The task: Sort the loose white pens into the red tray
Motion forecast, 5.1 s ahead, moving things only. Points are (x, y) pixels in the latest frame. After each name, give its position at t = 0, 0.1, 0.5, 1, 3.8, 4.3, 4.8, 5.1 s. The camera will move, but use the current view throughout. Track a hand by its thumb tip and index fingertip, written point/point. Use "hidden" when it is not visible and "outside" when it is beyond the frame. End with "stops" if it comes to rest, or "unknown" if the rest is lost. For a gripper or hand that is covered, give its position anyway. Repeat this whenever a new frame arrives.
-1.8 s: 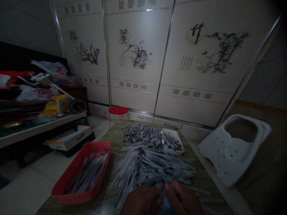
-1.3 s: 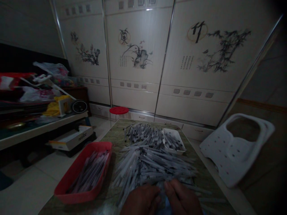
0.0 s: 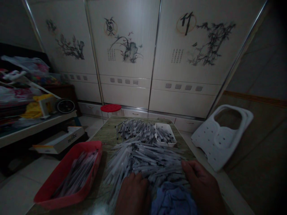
translucent white pen: hidden hidden hidden hidden (132, 170) (102, 153) (78, 162) hidden
left hand: (145, 192)/(147, 194) (145, 191)/(148, 194) (145, 191)/(147, 191) (145, 182)/(147, 182) (126, 167)/(129, 160) (110, 165)/(114, 163) (79, 167)/(80, 162) (104, 170)/(107, 164)

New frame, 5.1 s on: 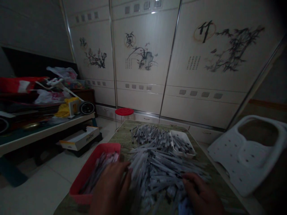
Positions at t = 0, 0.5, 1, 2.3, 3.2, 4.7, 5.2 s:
translucent white pen: hidden hidden hidden (147, 169) (138, 165) (160, 182) (169, 195)
left hand: (130, 172)/(131, 167) (146, 197)/(150, 196) (146, 190)/(148, 193) (145, 175)/(146, 181) (134, 171)/(135, 174) (150, 183)/(150, 188) (157, 198)/(158, 200)
right hand: (184, 179)/(182, 178) (189, 178)/(186, 180) (185, 181)/(183, 184) (169, 185)/(165, 183) (154, 190)/(151, 195) unknown

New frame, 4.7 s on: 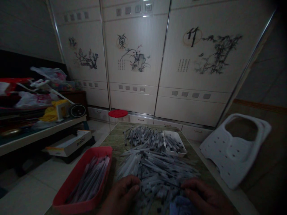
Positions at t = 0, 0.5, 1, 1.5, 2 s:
translucent white pen: (150, 184) (159, 196) (162, 196) (158, 200) hidden
left hand: (140, 186)/(140, 191) (147, 200)/(148, 202) (149, 202)/(150, 207) (154, 206)/(155, 210) unknown

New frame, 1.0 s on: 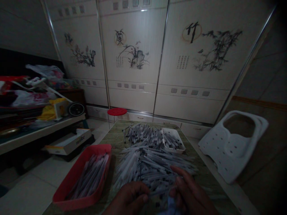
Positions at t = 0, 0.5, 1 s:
translucent white pen: (160, 191) (156, 195) hidden
right hand: (179, 175)/(170, 169) (163, 188)/(157, 189) (163, 206)/(158, 205)

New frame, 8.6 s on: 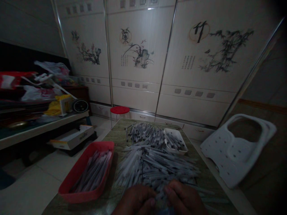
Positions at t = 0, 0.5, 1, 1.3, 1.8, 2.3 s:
translucent white pen: (160, 195) (161, 191) (162, 190) (170, 177) hidden hidden
left hand: (154, 203)/(156, 206) (154, 198)/(157, 199) (158, 200)/(162, 201) (149, 183)/(151, 175) (161, 192)/(166, 188) (161, 189)/(165, 188)
right hand: (166, 188)/(170, 204) (167, 187)/(164, 196) unknown

